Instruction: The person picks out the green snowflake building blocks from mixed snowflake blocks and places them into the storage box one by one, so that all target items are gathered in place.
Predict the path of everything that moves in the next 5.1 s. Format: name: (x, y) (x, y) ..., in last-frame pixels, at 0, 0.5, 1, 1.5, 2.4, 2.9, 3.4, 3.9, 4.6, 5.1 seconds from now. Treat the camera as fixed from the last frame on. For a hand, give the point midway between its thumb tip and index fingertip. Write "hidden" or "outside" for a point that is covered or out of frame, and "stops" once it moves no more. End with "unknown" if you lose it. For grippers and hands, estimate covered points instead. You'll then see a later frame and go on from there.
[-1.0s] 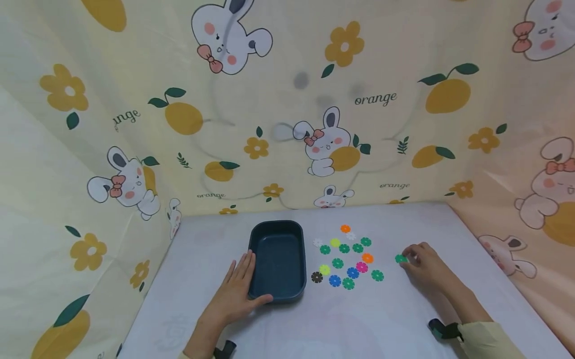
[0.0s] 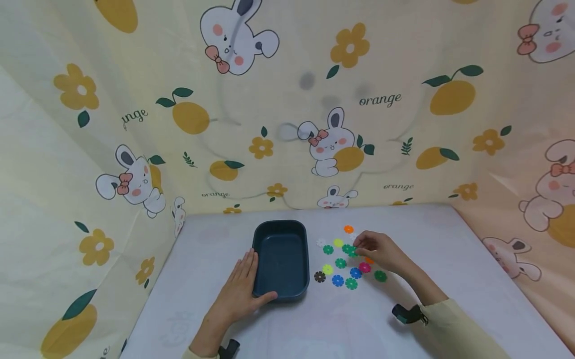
green snowflake block: (353, 252) (310, 255) (280, 261) (269, 272) (267, 279) stops
green snowflake block: (341, 263) (341, 263) (341, 263) (341, 263) (341, 263) (341, 263) (341, 263) (341, 262) (335, 256) (309, 248)
right hand: (360, 249) (318, 252) (288, 258) (276, 267) (278, 261) (313, 248) (342, 257) (346, 263) (341, 253) (317, 245)

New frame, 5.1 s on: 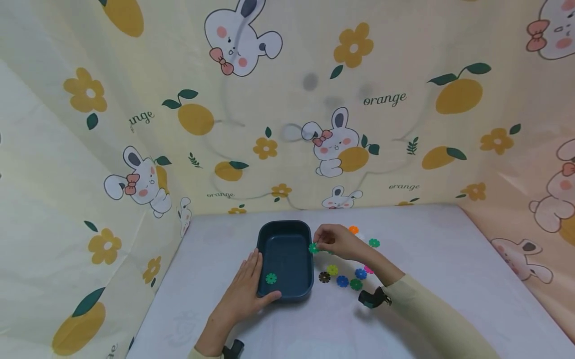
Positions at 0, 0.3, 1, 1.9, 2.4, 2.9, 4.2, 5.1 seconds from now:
green snowflake block: (314, 248) (296, 253) (276, 261) (270, 267) stops
green snowflake block: (333, 250) (333, 250) (333, 250) (333, 250) (333, 250) (333, 250) (331, 254) (290, 244)
right hand: (321, 246) (302, 249) (283, 256) (280, 260) (297, 243) (329, 240) (337, 249) (297, 240)

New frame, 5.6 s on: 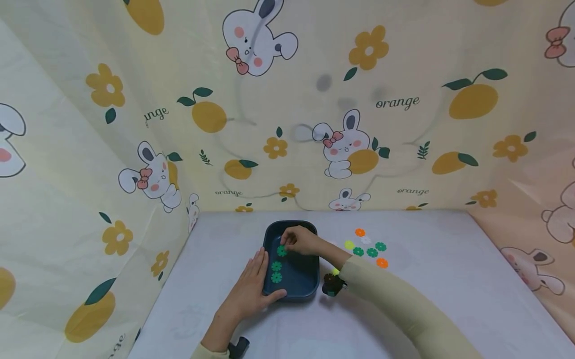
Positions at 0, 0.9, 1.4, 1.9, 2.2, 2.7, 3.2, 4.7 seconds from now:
green snowflake block: (362, 287) (362, 287) (362, 287) (362, 287) (362, 287) (362, 287) (361, 287) (289, 241)
right hand: (290, 246) (287, 251) (297, 240) (335, 248) (353, 266) (366, 285) (367, 287) (297, 237)

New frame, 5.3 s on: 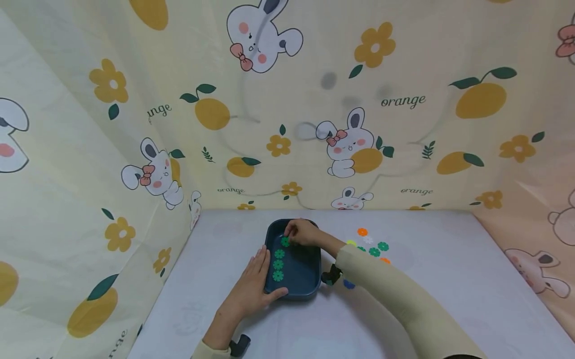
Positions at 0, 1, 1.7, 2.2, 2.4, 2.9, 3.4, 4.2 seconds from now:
green snowflake block: (394, 281) (394, 281) (394, 281) (394, 281) (394, 281) (394, 281) (395, 281) (355, 258)
right hand: (293, 238) (290, 240) (321, 232) (364, 243) (378, 252) (398, 279) (400, 280) (362, 256)

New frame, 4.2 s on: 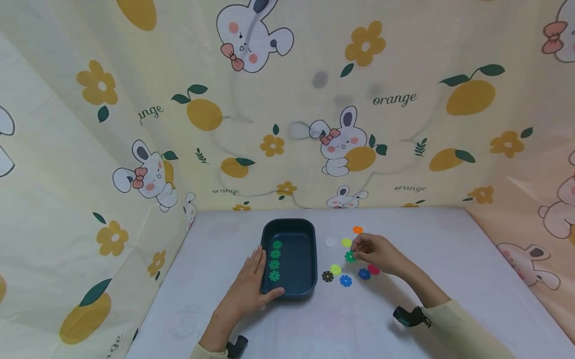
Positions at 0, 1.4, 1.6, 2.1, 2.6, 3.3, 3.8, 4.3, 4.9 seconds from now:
green snowflake block: (350, 256) (286, 275) stops
green snowflake block: (356, 249) (356, 249) (356, 249) (356, 249) (356, 249) (356, 249) (353, 248) (323, 240) (291, 252)
right hand: (357, 254) (290, 268) (290, 268) (295, 257) (328, 241) (360, 249) (357, 244) (329, 237) (297, 247)

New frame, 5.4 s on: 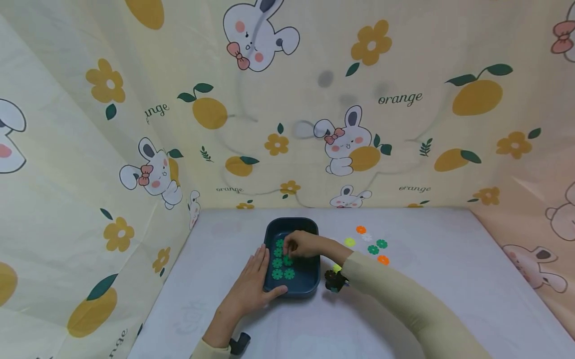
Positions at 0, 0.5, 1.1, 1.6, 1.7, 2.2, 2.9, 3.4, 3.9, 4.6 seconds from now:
green snowflake block: (373, 249) (373, 249) (373, 249) (373, 249) (373, 249) (373, 249) (346, 242) (306, 240) (293, 247) (290, 254)
right hand: (293, 255) (293, 257) (313, 240) (351, 236) (358, 238) (377, 250) (351, 240) (312, 237) (297, 243) (295, 248)

